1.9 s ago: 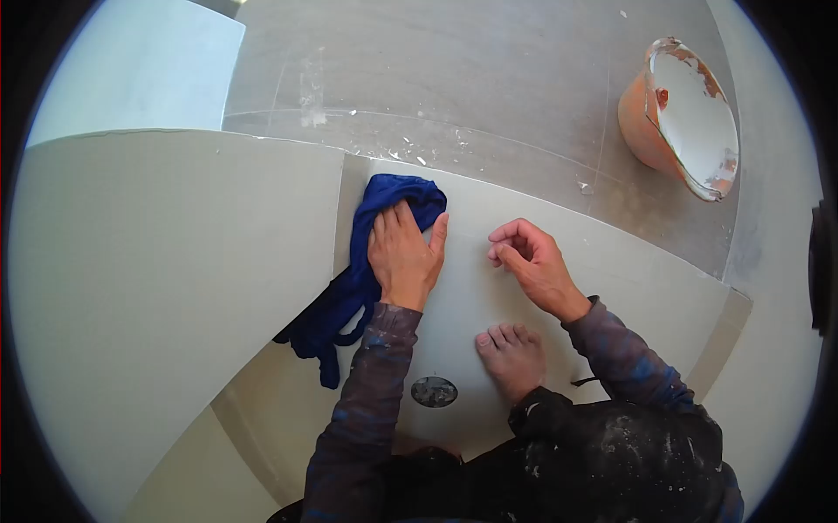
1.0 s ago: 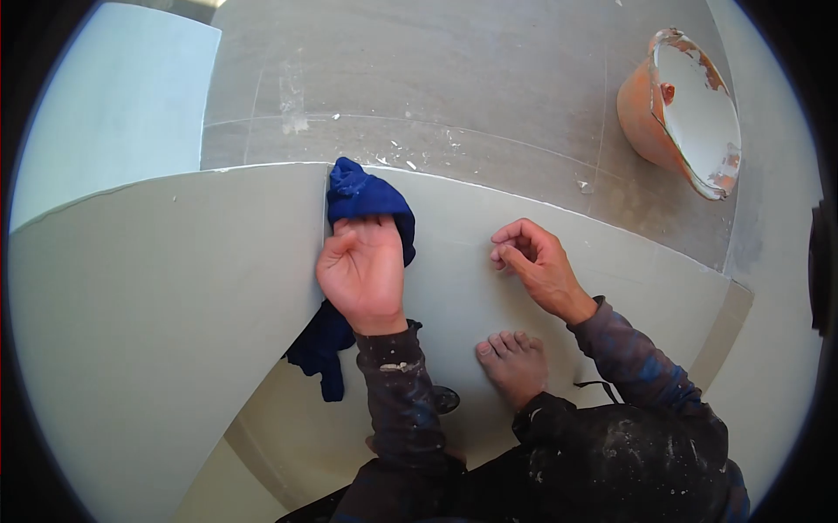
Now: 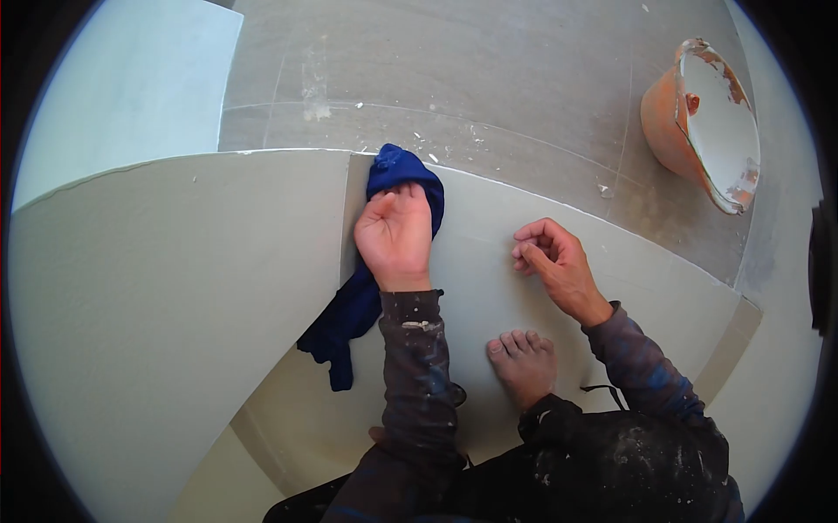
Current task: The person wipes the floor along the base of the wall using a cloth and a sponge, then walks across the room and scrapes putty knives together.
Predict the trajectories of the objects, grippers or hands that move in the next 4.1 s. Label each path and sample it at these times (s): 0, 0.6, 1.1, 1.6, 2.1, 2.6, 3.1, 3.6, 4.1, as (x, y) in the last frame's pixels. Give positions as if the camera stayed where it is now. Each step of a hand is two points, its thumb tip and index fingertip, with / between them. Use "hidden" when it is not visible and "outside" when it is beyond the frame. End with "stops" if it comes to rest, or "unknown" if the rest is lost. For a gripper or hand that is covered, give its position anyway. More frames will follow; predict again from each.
dark blue cloth: (363, 278) (362, 279) (393, 207) (365, 265) (364, 264) (362, 265) (356, 271) (380, 221) (349, 298)
left hand: (383, 199)/(373, 182) (375, 207)/(366, 163) (382, 212)/(374, 178) (380, 263)/(386, 231) (380, 259)/(388, 227) (379, 258)/(386, 227) (379, 254)/(386, 225) (373, 239)/(359, 196) (372, 263)/(361, 247)
right hand: (523, 247)/(517, 241) (530, 240)/(522, 236) (496, 200)/(489, 198) (364, 162)/(359, 154) (364, 160)/(362, 155) (361, 157)/(357, 152) (364, 152)/(364, 146) (479, 132)/(474, 132) (484, 164)/(468, 162)

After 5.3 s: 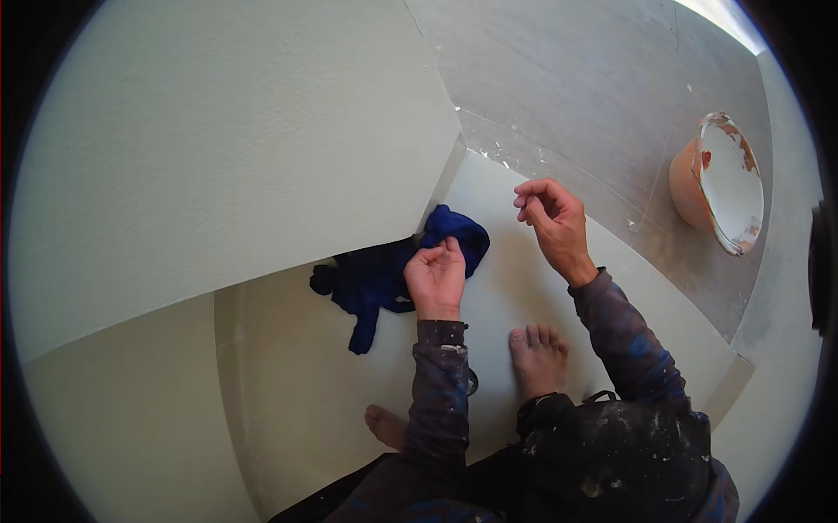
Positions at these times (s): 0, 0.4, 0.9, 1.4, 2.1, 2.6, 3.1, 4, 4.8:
dark blue cloth: (390, 268) (343, 291) (353, 281) (337, 272) (336, 268) (323, 263) (306, 253) (329, 257) (344, 257)
left hand: (435, 245)/(425, 242) (406, 251)/(411, 252) (389, 226)/(403, 196) (357, 220)/(372, 191) (374, 229)/(395, 194) (316, 194)/(337, 163) (270, 173)/(286, 151) (389, 238)/(403, 208) (414, 258)/(445, 233)
right hand: (529, 199)/(517, 195) (527, 222)/(517, 218) (601, 272)/(597, 267) (578, 270)/(577, 259) (583, 262)/(582, 251) (582, 269)/(582, 256) (585, 268)/(585, 255) (574, 265)/(575, 252) (570, 268)/(571, 253)

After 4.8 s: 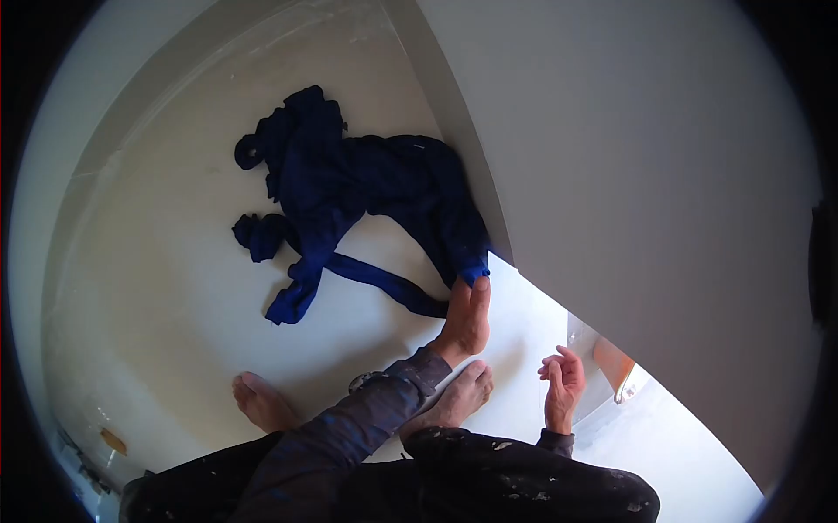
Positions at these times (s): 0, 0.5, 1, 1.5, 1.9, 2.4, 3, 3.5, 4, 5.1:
dark blue cloth: (351, 183) (323, 139) (320, 138) (311, 120) (310, 99) (316, 100) (313, 88) (307, 78) (311, 86) (313, 93)
left hand: (480, 283)/(491, 262) (347, 36)/(385, 25) (354, 60)/(389, 56) outside/(410, 10) outside/(397, 14) outside/(398, 5) outside/(397, 20) outside outside outside/(413, 7)
right hand: (554, 361)/(557, 348) (546, 377)/(551, 365) (528, 389)/(533, 374) (527, 338)/(527, 324) (528, 331)/(529, 317) (528, 336)/(529, 325) (528, 326)/(528, 316) (529, 327)/(529, 316) (532, 329)/(532, 318) (528, 338)/(528, 326)

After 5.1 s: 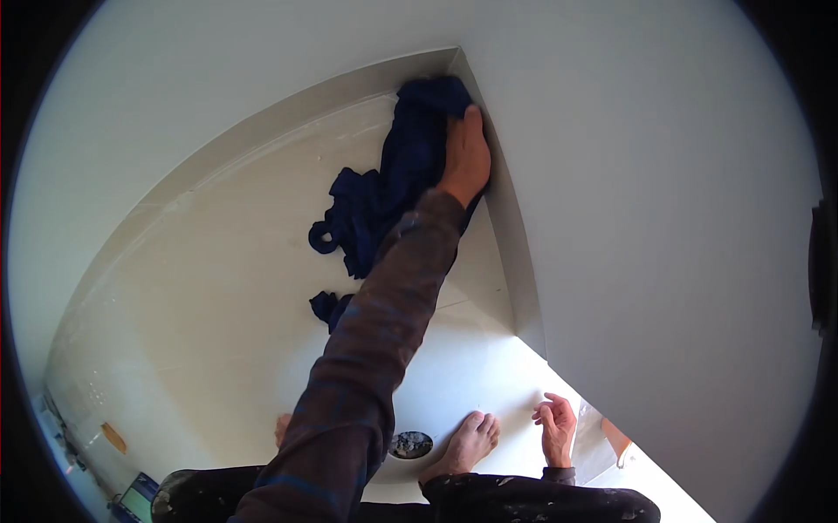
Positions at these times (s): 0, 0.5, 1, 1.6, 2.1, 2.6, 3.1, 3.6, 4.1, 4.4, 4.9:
dark blue cloth: (390, 186) (403, 206) (280, 196) (305, 225) (311, 203) (300, 203) (337, 165) (340, 155) (336, 152) (348, 160) (343, 153)
left hand: (473, 107)/(484, 112) (498, 186)/(490, 194) (343, 180)/(326, 184) (413, 242)/(391, 231) (391, 225)/(371, 206) (382, 205)/(359, 172) (458, 164)/(453, 133) (461, 139)/(452, 120) (453, 138)/(453, 112) (475, 111)/(462, 97) (444, 137)/(441, 120)
right hand: (544, 407)/(545, 397) (543, 402)/(543, 393) (531, 393)/(533, 384) (540, 399)/(539, 388) (539, 394)/(539, 384) (515, 396)/(513, 384) (520, 393)/(519, 382) stops

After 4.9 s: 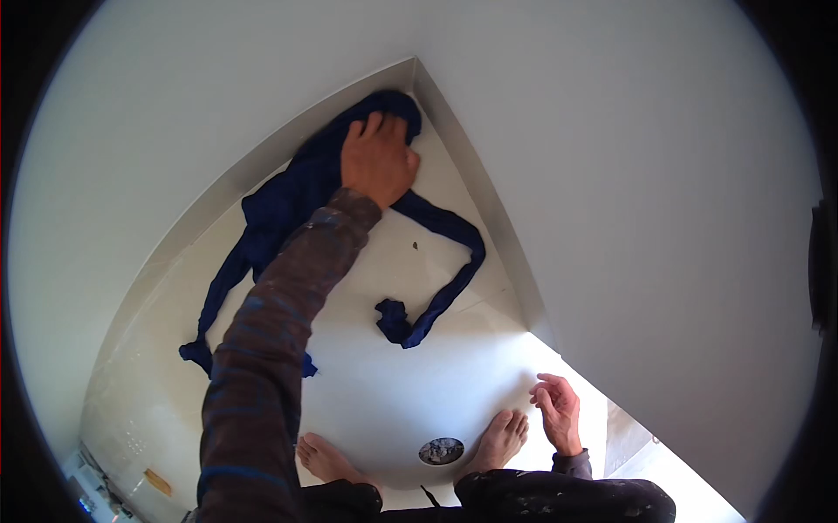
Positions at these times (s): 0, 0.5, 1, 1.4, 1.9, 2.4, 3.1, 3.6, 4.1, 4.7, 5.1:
dark blue cloth: (312, 190) (309, 186) (309, 191) (306, 193) (302, 205) (308, 204) (306, 194) (309, 193) (309, 188) (299, 188) (302, 186)
left hand: (406, 149)/(399, 133) (410, 153)/(402, 139) (415, 151)/(411, 134) (412, 167)/(408, 149) (394, 196)/(381, 161) (406, 212)/(393, 183) (393, 148)/(397, 138) (397, 159)/(405, 143) (414, 147)/(411, 129) (376, 139)/(373, 113) (391, 134)/(384, 106)
right hand: (540, 389)/(539, 378) (560, 396)/(558, 387) (547, 398)/(547, 387) (546, 395)/(545, 384) (549, 395)/(547, 383) (549, 396)/(548, 386) (549, 395)/(547, 386) (551, 396)/(550, 386) (550, 399)/(549, 389) (553, 397)/(553, 389) (558, 398)/(556, 389)

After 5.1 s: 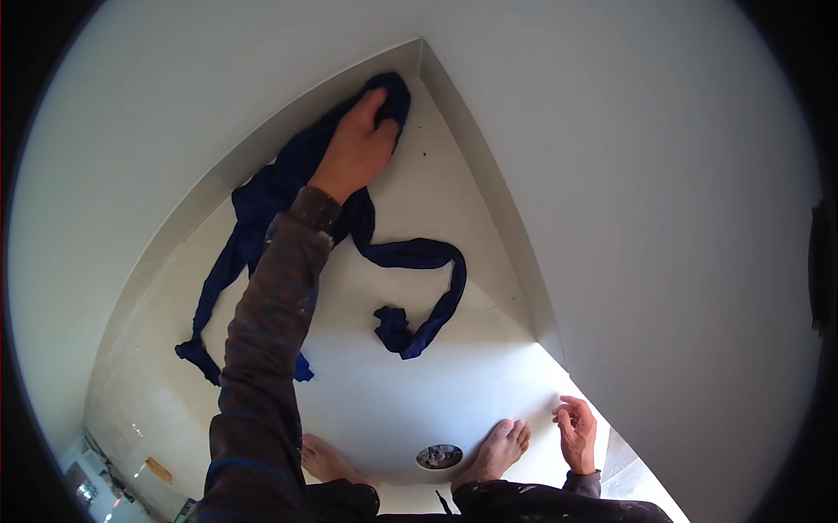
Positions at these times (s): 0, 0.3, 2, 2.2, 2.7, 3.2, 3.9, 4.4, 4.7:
dark blue cloth: (293, 180) (304, 184) (300, 186) (306, 187) (318, 196) (301, 198) (296, 194) (302, 192) (315, 203)
left hand: (393, 121)/(386, 90) (420, 119)/(413, 98) (422, 111)/(412, 92) (418, 123)/(397, 74) (433, 118)/(413, 76) (415, 90)/(407, 76) (419, 132)/(431, 112) (416, 106)/(417, 87) (440, 146)/(443, 116)

